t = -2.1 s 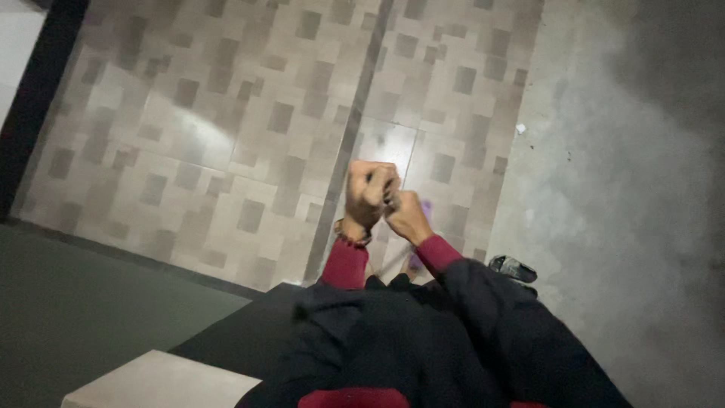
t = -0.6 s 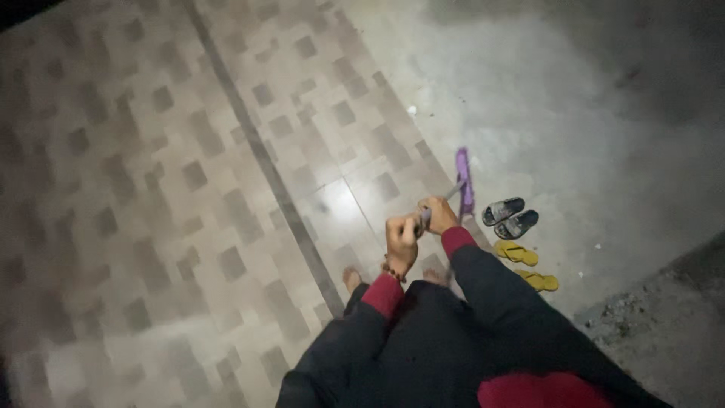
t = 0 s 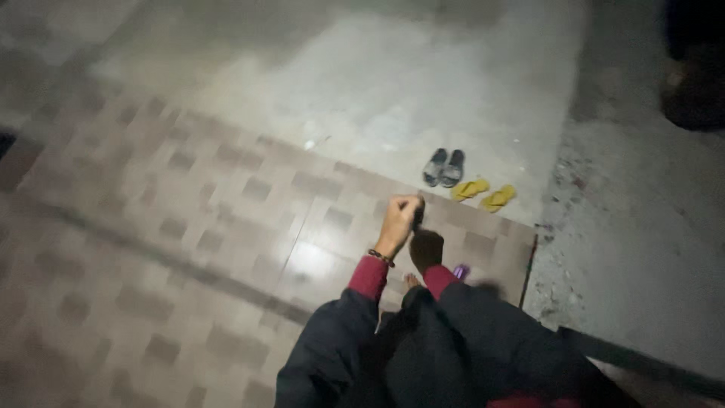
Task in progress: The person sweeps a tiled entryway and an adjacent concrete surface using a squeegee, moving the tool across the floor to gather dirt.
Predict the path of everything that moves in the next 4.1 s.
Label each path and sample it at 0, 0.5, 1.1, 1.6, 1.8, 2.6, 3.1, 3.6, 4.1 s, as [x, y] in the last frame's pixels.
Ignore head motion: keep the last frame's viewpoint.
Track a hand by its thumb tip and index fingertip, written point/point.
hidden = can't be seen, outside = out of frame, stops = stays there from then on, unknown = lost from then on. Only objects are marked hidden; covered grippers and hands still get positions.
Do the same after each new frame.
purple broom with gray handle: [459, 273] [472, 153] [464, 248] [495, 289] [511, 278] [593, 199] [434, 249] [482, 200] [448, 271]
left hand: [418, 199]/[417, 215] [516, 238]/[505, 239] [512, 305]/[502, 304] [577, 357]/[550, 343] [568, 332]/[548, 322] [539, 317]/[519, 302] [443, 335]/[422, 316] [419, 358]/[408, 344] outside
right hand: [414, 240]/[416, 241] [448, 208]/[453, 203] [448, 258]/[468, 253] [498, 306]/[490, 305] [500, 293]/[491, 292] [534, 246]/[529, 244] [437, 275]/[433, 281] [446, 263]/[442, 269] [428, 347]/[424, 358]

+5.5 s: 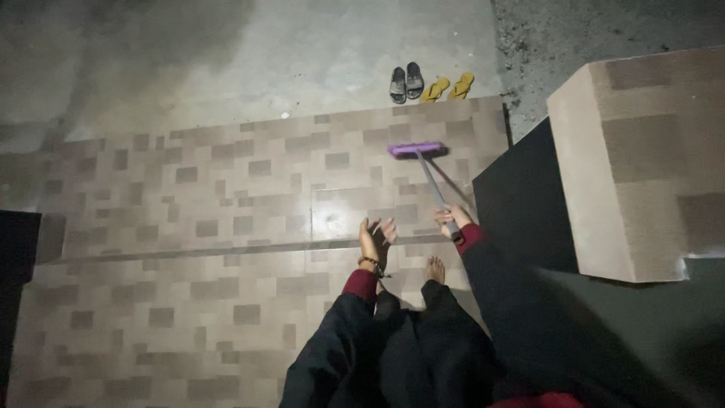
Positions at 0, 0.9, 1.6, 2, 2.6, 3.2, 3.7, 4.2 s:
purple broom with gray handle: [419, 154] [436, 119] [421, 158] [419, 105] [437, 139] [461, 148] [457, 117] [446, 186]
left hand: [364, 221]/[380, 218] [393, 199]/[408, 197] [368, 155]/[386, 157] [381, 155]/[398, 156] [415, 165]/[429, 166] [447, 176]/[458, 180] [462, 186]/[473, 188] [408, 210]/[423, 209]
right hand: [443, 215]/[441, 220] [470, 189]/[463, 195] [436, 175]/[438, 175] [446, 165]/[438, 171] [461, 203]/[462, 208] [463, 199]/[464, 200] [492, 182]/[484, 184] [463, 244]/[455, 249]

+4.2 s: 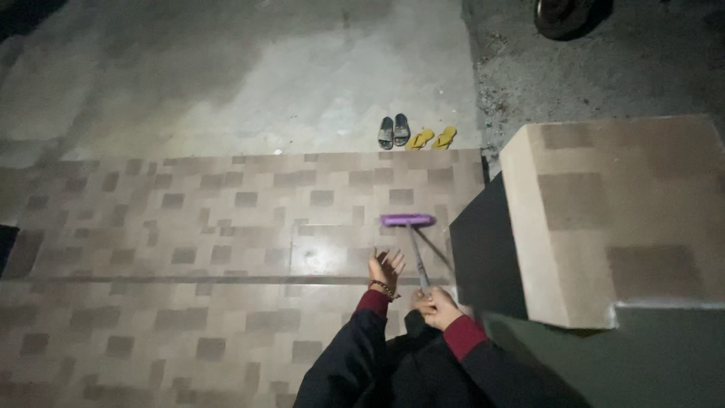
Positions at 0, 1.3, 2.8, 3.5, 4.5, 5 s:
purple broom with gray handle: [408, 223] [423, 385] outside outside outside outside
left hand: [372, 245]/[388, 245] outside/[469, 405] outside outside outside outside
right hand: [421, 281]/[413, 286] outside outside outside outside outside

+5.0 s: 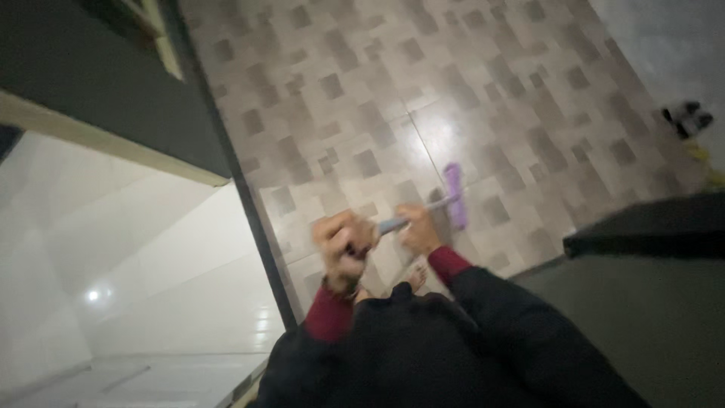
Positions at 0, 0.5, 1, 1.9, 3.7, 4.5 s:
purple broom with gray handle: [451, 198] [338, 236] [456, 233] [296, 259] [172, 230] [176, 148]
left hand: [348, 231]/[352, 250] [321, 264]/[328, 276] [352, 251]/[354, 273] [232, 309]/[237, 329] [171, 232]/[177, 247] [94, 164]/[105, 180]
right hand: [402, 228]/[401, 222] [330, 275]/[325, 267] [398, 250]/[397, 244] [299, 288]/[290, 282] [229, 229]/[231, 229] [216, 189]/[217, 183]

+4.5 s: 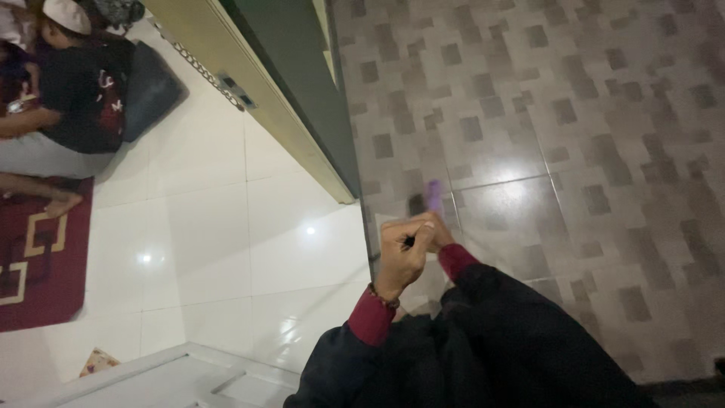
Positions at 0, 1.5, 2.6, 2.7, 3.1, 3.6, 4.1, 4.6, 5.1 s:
purple broom with gray handle: [434, 199] [407, 94] [494, 24] [484, 27] outside [483, 63] [542, 13] [407, 17] [455, 12]
left hand: [428, 224]/[424, 240] [438, 61]/[431, 79] outside/[489, 13] [500, 2]/[482, 18] [471, 30]/[459, 39] [448, 22]/[452, 36] [456, 2]/[459, 19] outside outside
right hand: [418, 235]/[415, 228] [405, 131]/[406, 139] [463, 80]/[461, 83] [464, 79]/[459, 82] [483, 60]/[477, 61] [432, 100]/[427, 96] [476, 61]/[470, 60] [403, 44]/[401, 37] [436, 48]/[432, 42]

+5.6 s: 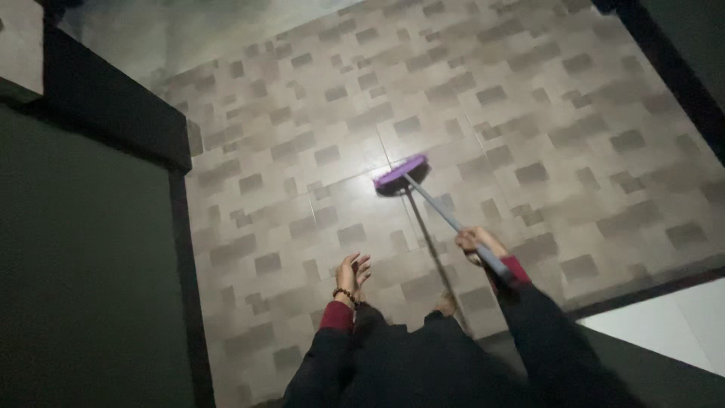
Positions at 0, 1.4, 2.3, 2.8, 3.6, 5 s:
purple broom with gray handle: [404, 176] [368, 223] [273, 219] [288, 222] [274, 188] [144, 233]
left hand: [352, 254]/[359, 251] [339, 248]/[355, 242] [253, 172]/[257, 185] [242, 141]/[245, 167] [265, 192]/[267, 197] [198, 293]/[217, 273]
right hand: [461, 228]/[468, 234] [381, 293]/[376, 298] [307, 183]/[321, 177] [294, 195]/[301, 199] [293, 198]/[295, 191] [191, 294]/[182, 306]

